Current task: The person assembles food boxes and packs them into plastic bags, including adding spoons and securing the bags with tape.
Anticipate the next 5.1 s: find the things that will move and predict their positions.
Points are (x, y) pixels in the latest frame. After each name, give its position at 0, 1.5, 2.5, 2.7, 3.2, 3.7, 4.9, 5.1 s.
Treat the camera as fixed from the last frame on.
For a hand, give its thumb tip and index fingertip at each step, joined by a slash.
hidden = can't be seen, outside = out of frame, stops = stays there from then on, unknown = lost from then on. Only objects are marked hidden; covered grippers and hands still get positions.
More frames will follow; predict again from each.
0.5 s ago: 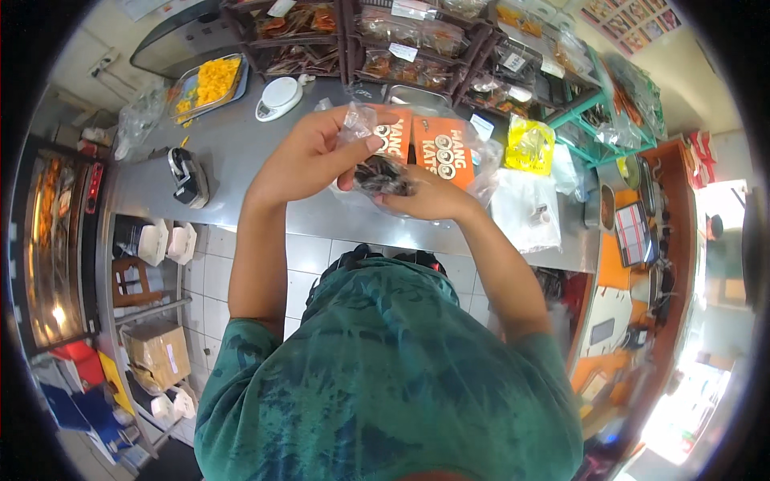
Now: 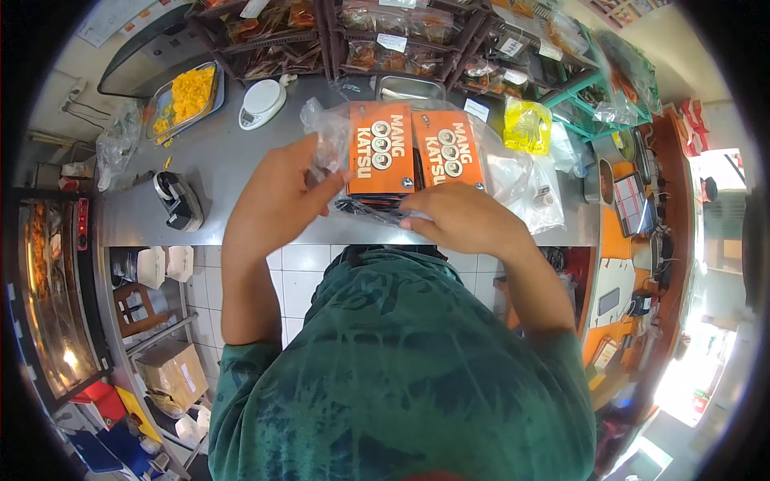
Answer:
clear plastic bag of orange food boxes: (411, 154) (419, 143) (402, 147) (401, 148) (397, 160) (398, 154) (393, 156) (392, 151)
left hand: (349, 176)/(343, 168) (446, 138)/(450, 123) (407, 171)/(413, 144) (398, 177)/(405, 157) (397, 187)/(404, 174) (403, 152)/(402, 163) (393, 188)/(404, 129) (398, 176)/(408, 134)
right hand: (414, 239)/(421, 212) (398, 171)/(415, 88) (379, 171)/(365, 147) (368, 170)/(359, 152) (439, 115)/(416, 115) (424, 133)/(413, 117) (377, 160)/(374, 133) (362, 149)/(361, 122)

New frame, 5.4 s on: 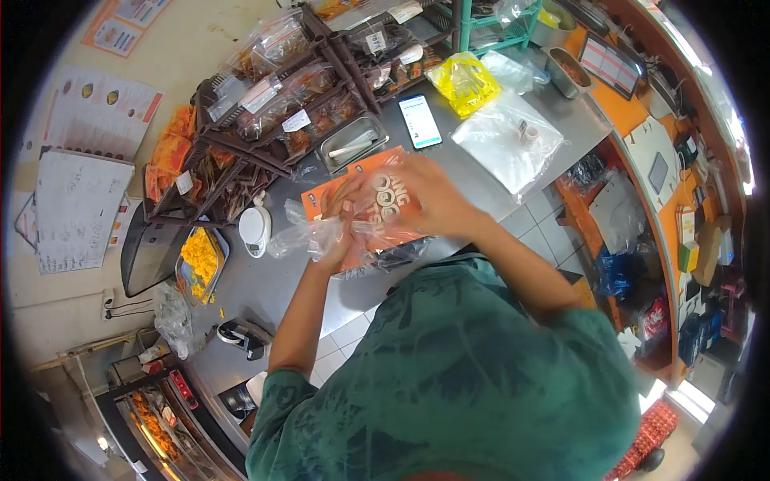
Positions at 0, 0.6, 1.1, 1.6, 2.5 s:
clear plastic bag of orange food boxes: (367, 214) (368, 209) (658, 148) (632, 241) (456, 186)
left hand: (366, 212)/(366, 191) (328, 180)/(327, 169) unknown
right hand: (397, 212)/(384, 175) (445, 243)/(455, 201) (417, 102)/(459, 57) (420, 249)/(405, 208) (431, 234)/(398, 250)

